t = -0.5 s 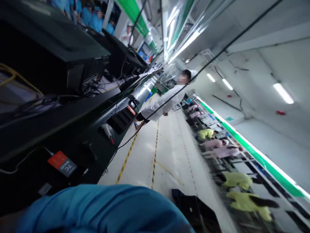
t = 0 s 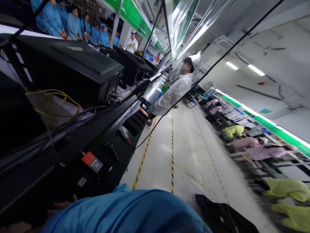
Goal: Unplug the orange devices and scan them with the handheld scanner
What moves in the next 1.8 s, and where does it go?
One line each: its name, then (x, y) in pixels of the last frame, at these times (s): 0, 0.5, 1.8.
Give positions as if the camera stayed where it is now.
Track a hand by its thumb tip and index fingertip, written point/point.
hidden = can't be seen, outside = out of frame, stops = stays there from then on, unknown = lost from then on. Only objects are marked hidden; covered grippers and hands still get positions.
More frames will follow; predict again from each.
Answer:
black phone with orange-gray screen: hidden (71, 209) (59, 217)

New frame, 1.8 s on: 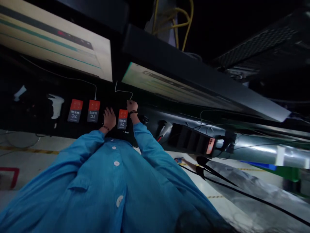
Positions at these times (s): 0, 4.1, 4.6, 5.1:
orange-backed phone: (210, 146) hidden (175, 130) (175, 130)
white scanner with red cable end: (165, 129) (169, 146) (169, 140) (171, 137)
left hand: (113, 116)/(111, 109) (170, 154)/(165, 148) (175, 144)/(167, 140) (177, 141)/(168, 137)

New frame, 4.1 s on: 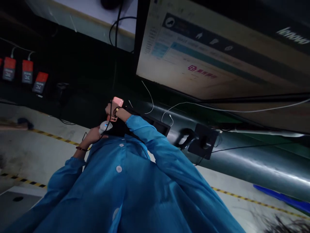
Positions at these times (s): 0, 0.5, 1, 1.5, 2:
white scanner with red cable end: (105, 127) (106, 121) (107, 117) (95, 106) (99, 108)
left hand: (106, 137)/(104, 131) (113, 126)/(108, 123) (114, 123)/(109, 118) (98, 108)/(94, 109) (113, 111)/(109, 102)

